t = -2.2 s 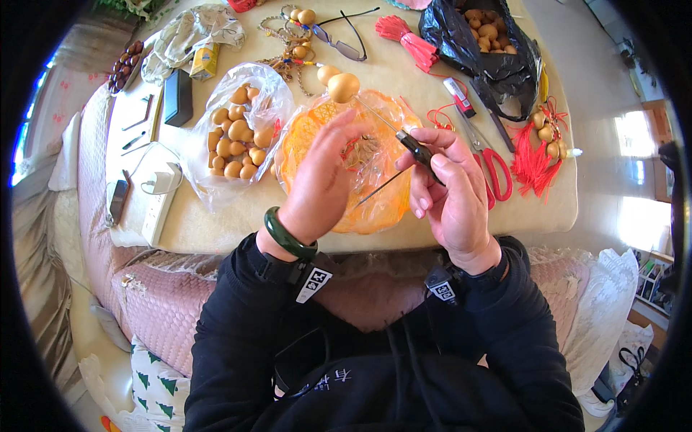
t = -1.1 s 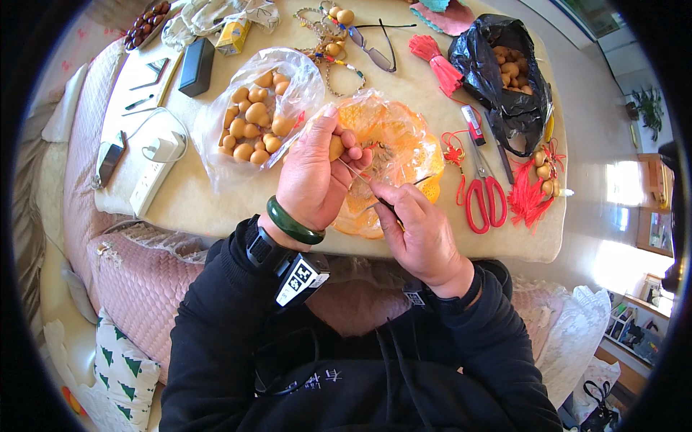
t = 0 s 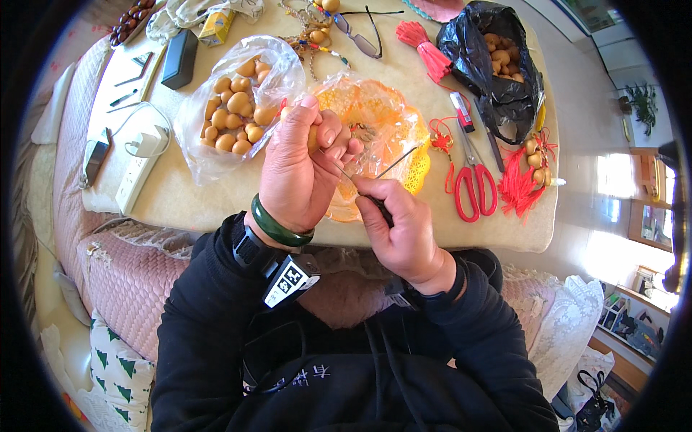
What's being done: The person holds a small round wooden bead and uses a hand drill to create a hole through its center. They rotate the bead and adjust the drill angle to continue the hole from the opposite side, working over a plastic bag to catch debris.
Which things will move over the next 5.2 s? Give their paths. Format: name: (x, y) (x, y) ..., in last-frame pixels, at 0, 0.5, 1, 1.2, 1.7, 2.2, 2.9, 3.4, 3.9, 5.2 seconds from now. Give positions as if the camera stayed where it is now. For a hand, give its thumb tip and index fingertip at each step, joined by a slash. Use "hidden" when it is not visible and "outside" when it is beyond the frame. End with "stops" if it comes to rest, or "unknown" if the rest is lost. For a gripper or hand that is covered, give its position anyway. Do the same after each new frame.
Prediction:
black-handled hand drill: (378, 207) (374, 194) (374, 194) (363, 191) (355, 170) (383, 203) (379, 208) (378, 190) (350, 183) (381, 195)
right hand: (360, 197)/(357, 182) (361, 197)/(360, 174) (355, 199)/(352, 179) (356, 201)/(351, 182) (364, 191)/(361, 171) (360, 192)/(356, 173) (371, 186)/(356, 183) (366, 195)/(361, 177) (359, 196)/(348, 182) (357, 190)/(354, 178)

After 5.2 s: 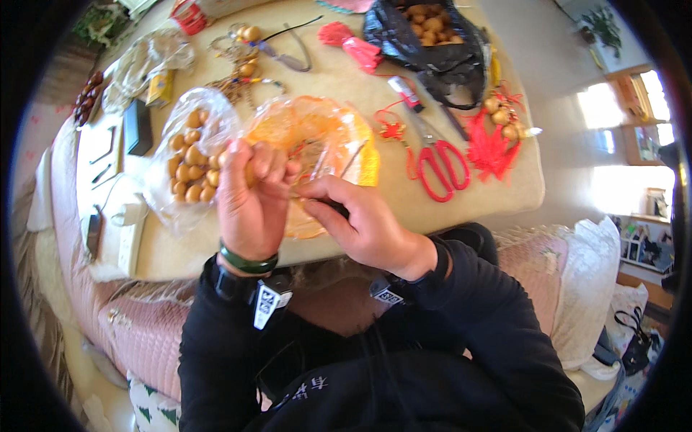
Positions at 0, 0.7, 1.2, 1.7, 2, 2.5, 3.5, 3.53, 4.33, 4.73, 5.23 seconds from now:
black-handled hand drill: (330, 205) (291, 186) (302, 196) (328, 199) (310, 200) (329, 217) (322, 204) (329, 204) (307, 197) (329, 204) (330, 198)
left hand: (237, 142)/(244, 165) (237, 142)/(246, 155) (238, 145)/(245, 159) (241, 139)/(252, 152) (241, 143)/(251, 155) (239, 146)/(250, 156) (239, 145)/(250, 156) (238, 146)/(249, 156) (239, 142)/(251, 154) (237, 144)/(249, 156) (240, 142)/(253, 147)
right hand: (305, 207)/(301, 197) (314, 210)/(306, 192) (305, 205)/(302, 196) (308, 202)/(307, 193) (314, 193)/(304, 195) (315, 204)/(312, 205) (304, 209)/(302, 189) (308, 207)/(304, 193) (313, 190)/(305, 189) (304, 206)/(301, 191) (308, 197)/(300, 187)

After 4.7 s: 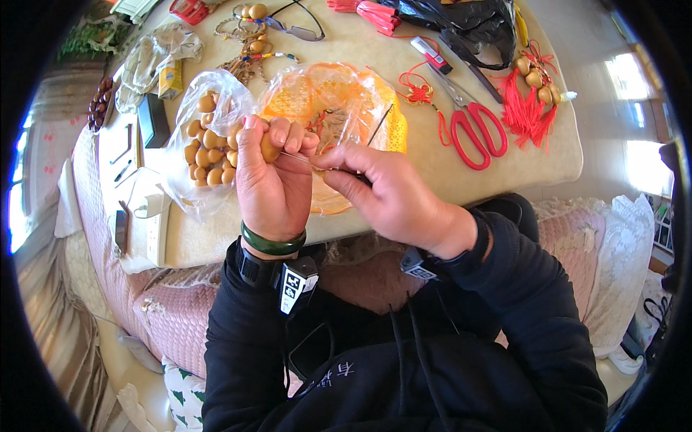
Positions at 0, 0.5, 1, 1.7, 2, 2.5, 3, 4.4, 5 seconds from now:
small wooden gourd-shaped bead: (269, 147) (273, 140) (285, 126) (290, 117) (292, 112) (290, 116) (290, 117) (303, 119) (334, 132)
black-handled hand drill: (355, 176) (355, 169) (363, 158) (378, 151) (382, 147) (359, 152) (380, 148) (390, 101) (372, 108)
left hand: (247, 121)/(261, 132) (251, 118)/(266, 122) (258, 115)/(286, 104) (278, 118)/(295, 98) (283, 118)/(297, 94) (282, 115)/(299, 101) (278, 114)/(293, 105) (279, 114)/(318, 108) (307, 122)/(338, 112)
right hand: (327, 180)/(323, 164) (330, 170)/(321, 160) (343, 154)/(334, 142) (355, 147)/(352, 137) (355, 148)/(346, 148) (355, 159)/(357, 162) (358, 152)/(360, 141) (388, 108)/(376, 89) (402, 94)/(394, 82)

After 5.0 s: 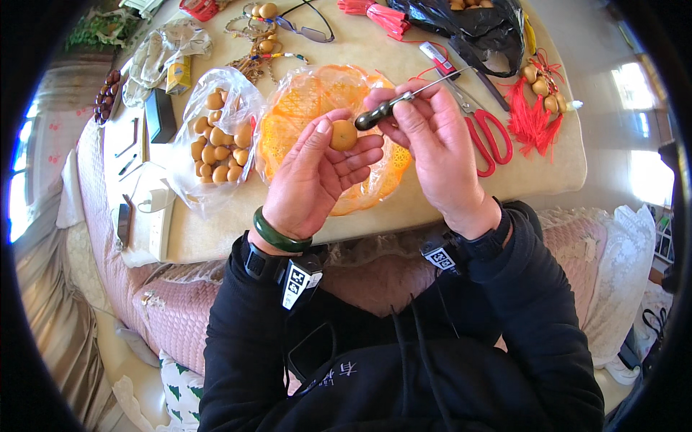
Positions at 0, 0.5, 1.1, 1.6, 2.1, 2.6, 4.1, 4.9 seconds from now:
small wooden gourd-shaped bead: (342, 134) (331, 134) (297, 121) (303, 122) (302, 121) (294, 138) (286, 141) (293, 142)
black-handled hand drill: (381, 112) (375, 116) (381, 160) (382, 161) (382, 163) (341, 159) (368, 185) (328, 161)
thin dark metal rod: (363, 168) (363, 168) (363, 168) (363, 168) (363, 168) (363, 168) (377, 155) (329, 183)
orange basket lined with a plastic bag: (333, 135) (333, 135) (333, 135) (333, 135) (333, 135) (333, 135) (349, 125) (329, 136)
left hand: (316, 123)/(346, 115) (300, 118)/(340, 113) (275, 114)/(298, 97) (283, 115)/(302, 97) (284, 115)/(297, 94) (279, 118)/(294, 122) (272, 119)/(286, 133) (282, 118)/(293, 133)
right hand: (411, 99)/(403, 87) (397, 104)/(394, 91) (364, 160)/(347, 139) (365, 160)/(351, 141) (365, 160)/(350, 139) (359, 179)/(341, 155) (395, 121)/(392, 93) (354, 184)/(335, 159)

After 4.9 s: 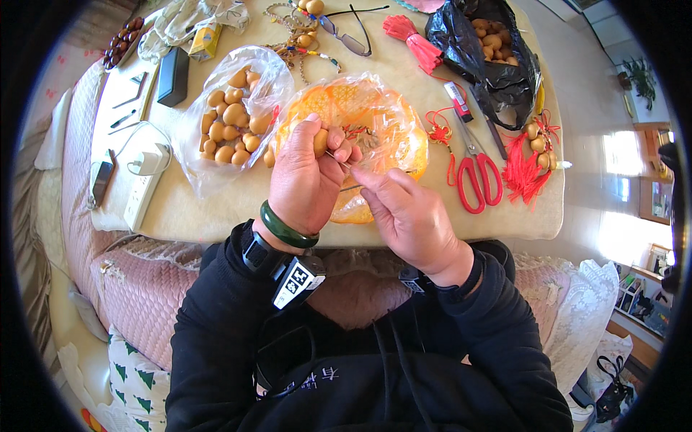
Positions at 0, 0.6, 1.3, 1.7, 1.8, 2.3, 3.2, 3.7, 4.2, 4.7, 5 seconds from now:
black-handled hand drill: (348, 168) (357, 180) (361, 181) (361, 179) (363, 183) (361, 183) (359, 179) (362, 187) (357, 177) stops
left hand: (314, 115)/(322, 133) (306, 112)/(320, 137) (307, 111)/(319, 131) (306, 111)/(320, 135) (306, 112)/(320, 136) (302, 110)/(317, 135) (306, 109)/(316, 128) (305, 110)/(316, 129) (305, 104)/(318, 119) (300, 106)/(318, 128) (298, 106)/(316, 127)
right hand: (367, 195)/(357, 168) (370, 181)/(355, 166) (366, 190)/(359, 173) (369, 190)/(366, 176) (371, 189)/(365, 179) (374, 183)/(366, 180) (375, 197)/(366, 190) (370, 186)/(361, 184) (368, 191)/(362, 176) (363, 188)/(358, 178) (362, 193)/(356, 182)

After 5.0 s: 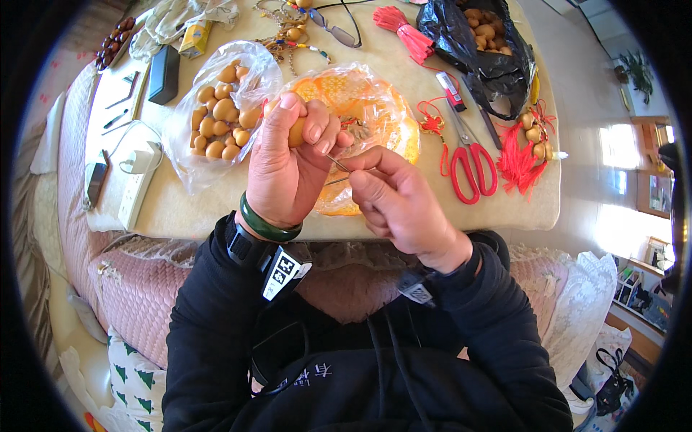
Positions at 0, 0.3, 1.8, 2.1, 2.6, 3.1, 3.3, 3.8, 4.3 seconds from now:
black-handled hand drill: (345, 168) (368, 179) (368, 186) (354, 168) (369, 184) (363, 179) (353, 173) (351, 175) (374, 173)
left hand: (284, 98)/(302, 118) (290, 96)/(303, 111) (286, 101)/(303, 117) (290, 98)/(303, 109) (285, 101)/(297, 115) (289, 99)/(304, 113) (288, 99)/(305, 116) (291, 101)/(303, 114) (293, 99)/(314, 107)
right hand: (351, 184)/(345, 173) (349, 175)/(348, 163) (344, 176)/(342, 159) (350, 175)/(343, 165) (345, 178)/(344, 167) (342, 174)/(341, 159) (361, 178)/(348, 174) (362, 167)/(345, 169) (354, 165)/(348, 150)

